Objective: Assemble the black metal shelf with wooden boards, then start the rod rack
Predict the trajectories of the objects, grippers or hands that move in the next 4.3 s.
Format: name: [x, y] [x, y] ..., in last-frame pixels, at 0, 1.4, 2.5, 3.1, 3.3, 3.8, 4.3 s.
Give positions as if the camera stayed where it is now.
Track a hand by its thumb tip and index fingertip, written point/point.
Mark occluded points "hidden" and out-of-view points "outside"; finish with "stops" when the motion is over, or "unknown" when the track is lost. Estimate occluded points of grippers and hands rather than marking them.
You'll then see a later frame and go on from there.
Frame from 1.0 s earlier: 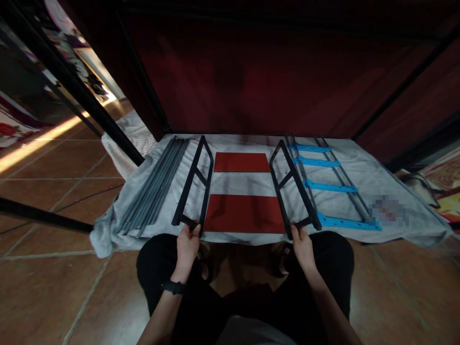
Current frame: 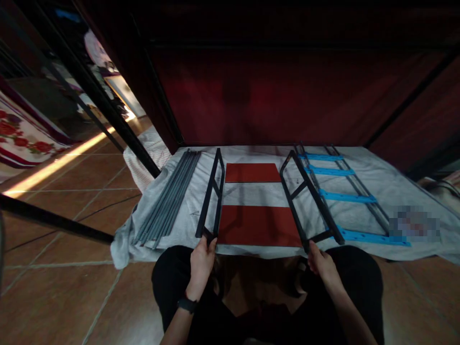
black metal side frame: [213, 189] [212, 190] [217, 192] [217, 196] stops
wide red-brown wooden board: [258, 225] [259, 230] [267, 245] [264, 249] stops
left hand: [213, 240]/[210, 237] [212, 242]/[212, 238] [215, 248]/[217, 237] [209, 255]/[220, 242] [207, 258]/[218, 241] [211, 251]/[215, 251] [210, 249]/[210, 253]
right hand: [308, 243]/[304, 254] [269, 217]/[271, 216] [229, 240]/[213, 222] [221, 243]/[201, 237] [222, 248]/[201, 241] stops

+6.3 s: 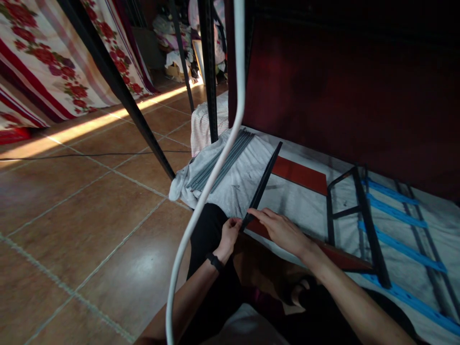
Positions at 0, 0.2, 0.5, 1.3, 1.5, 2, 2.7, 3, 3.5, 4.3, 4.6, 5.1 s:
left hand: [243, 221]/[241, 223] [244, 222]/[242, 223] [240, 222]/[239, 219] [241, 191]/[237, 191] [243, 208]/[243, 207] [243, 211]/[248, 214] [244, 213]/[252, 215] [243, 210]/[251, 214] [245, 211]/[252, 215] [251, 209]/[249, 208] stops
right hand: [266, 223]/[247, 211] [266, 224]/[247, 211] [266, 223]/[247, 211] [265, 224]/[247, 211] [265, 224]/[249, 208] [264, 223]/[256, 207] [263, 221]/[255, 214] [264, 220]/[254, 213] [264, 222]/[255, 216] stops

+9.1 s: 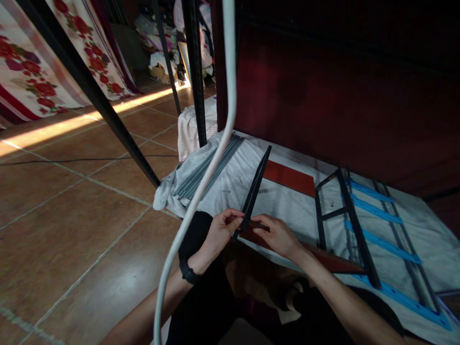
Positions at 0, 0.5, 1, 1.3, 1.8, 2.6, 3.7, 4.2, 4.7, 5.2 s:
left hand: [246, 219]/[244, 216] [244, 218]/[243, 214] [244, 219]/[240, 210] [244, 218]/[240, 208] [245, 220]/[242, 206] [245, 219]/[241, 209] [244, 219]/[242, 211] [243, 219]/[241, 213] [241, 221]/[240, 207] [236, 230]/[236, 236]

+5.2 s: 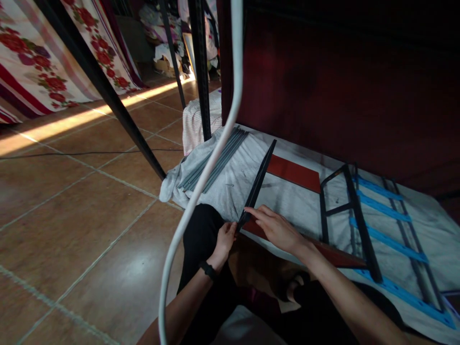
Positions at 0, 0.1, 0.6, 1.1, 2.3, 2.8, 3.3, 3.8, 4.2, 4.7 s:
wide red-brown wooden board: [301, 242] [302, 243] [302, 243] [301, 243] [303, 244] [302, 243] [303, 243] [306, 245] [306, 240] [312, 242]
right hand: [259, 222]/[244, 210] [259, 222]/[244, 210] [259, 222]/[245, 210] [260, 222]/[245, 209] [259, 222]/[246, 209] [259, 221]/[246, 208] [259, 220]/[247, 206] [259, 220]/[251, 205] [305, 255]/[298, 237] [349, 280]/[344, 271]

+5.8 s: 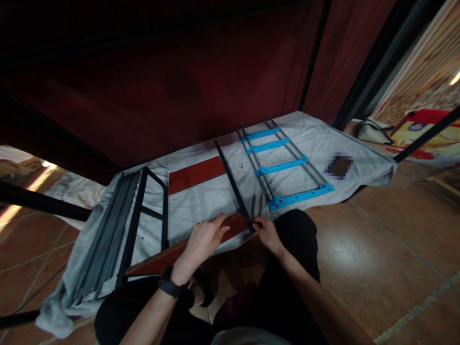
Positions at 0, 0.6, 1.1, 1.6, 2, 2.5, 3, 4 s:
left hand: [227, 226]/[227, 221] [227, 228]/[229, 221] [236, 227]/[247, 205] [234, 225]/[246, 205] stops

